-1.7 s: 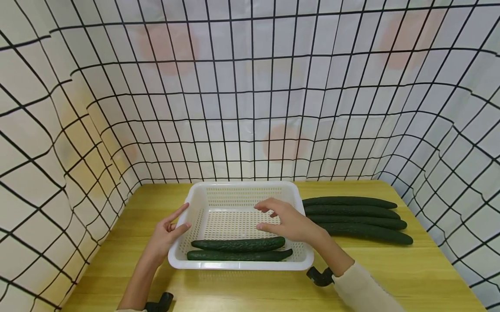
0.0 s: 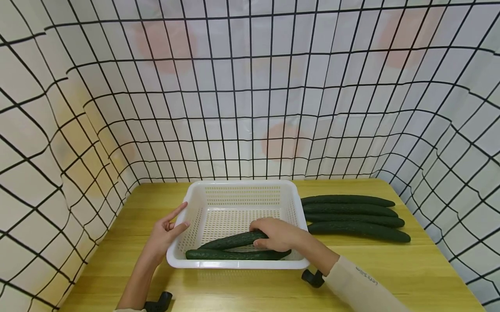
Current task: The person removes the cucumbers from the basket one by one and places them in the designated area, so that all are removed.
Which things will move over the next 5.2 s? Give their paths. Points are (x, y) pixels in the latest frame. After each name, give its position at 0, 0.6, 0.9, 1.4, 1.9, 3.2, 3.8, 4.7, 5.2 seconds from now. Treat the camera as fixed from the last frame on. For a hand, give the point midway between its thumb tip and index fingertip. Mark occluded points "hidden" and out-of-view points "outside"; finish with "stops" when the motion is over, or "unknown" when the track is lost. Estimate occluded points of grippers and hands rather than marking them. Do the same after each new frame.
dark green cucumber: (241, 239) (239, 229) (242, 220) (269, 216) (302, 215) (353, 229) (353, 240) (353, 240) (356, 242)
right hand: (254, 238) (252, 228) (259, 218) (287, 214) (319, 214) (365, 233) (360, 239) (358, 239) (348, 226)

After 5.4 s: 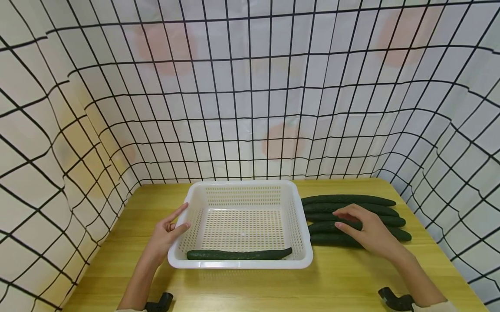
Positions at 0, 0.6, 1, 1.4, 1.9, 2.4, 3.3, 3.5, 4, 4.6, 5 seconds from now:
dark green cucumber: (238, 255) (238, 255) (238, 255) (238, 255) (238, 255) (238, 255) (242, 251) (243, 249) (245, 241) (264, 225) (300, 214)
right hand: (337, 220) (302, 217) (278, 224) (260, 230) (251, 237) (255, 252) (258, 250) (254, 247) (254, 239) (280, 224) (312, 216)

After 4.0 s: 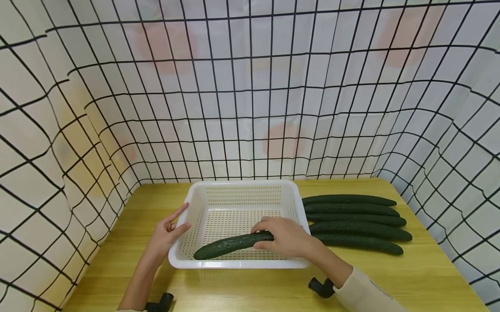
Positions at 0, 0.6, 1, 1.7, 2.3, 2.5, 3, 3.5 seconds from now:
dark green cucumber: (245, 241) (265, 225) (301, 214) (351, 226) (366, 242) (367, 248) (367, 251) (366, 253)
right hand: (254, 240) (280, 224) (313, 216) (360, 229) (377, 246) (372, 250) (368, 251) (367, 255)

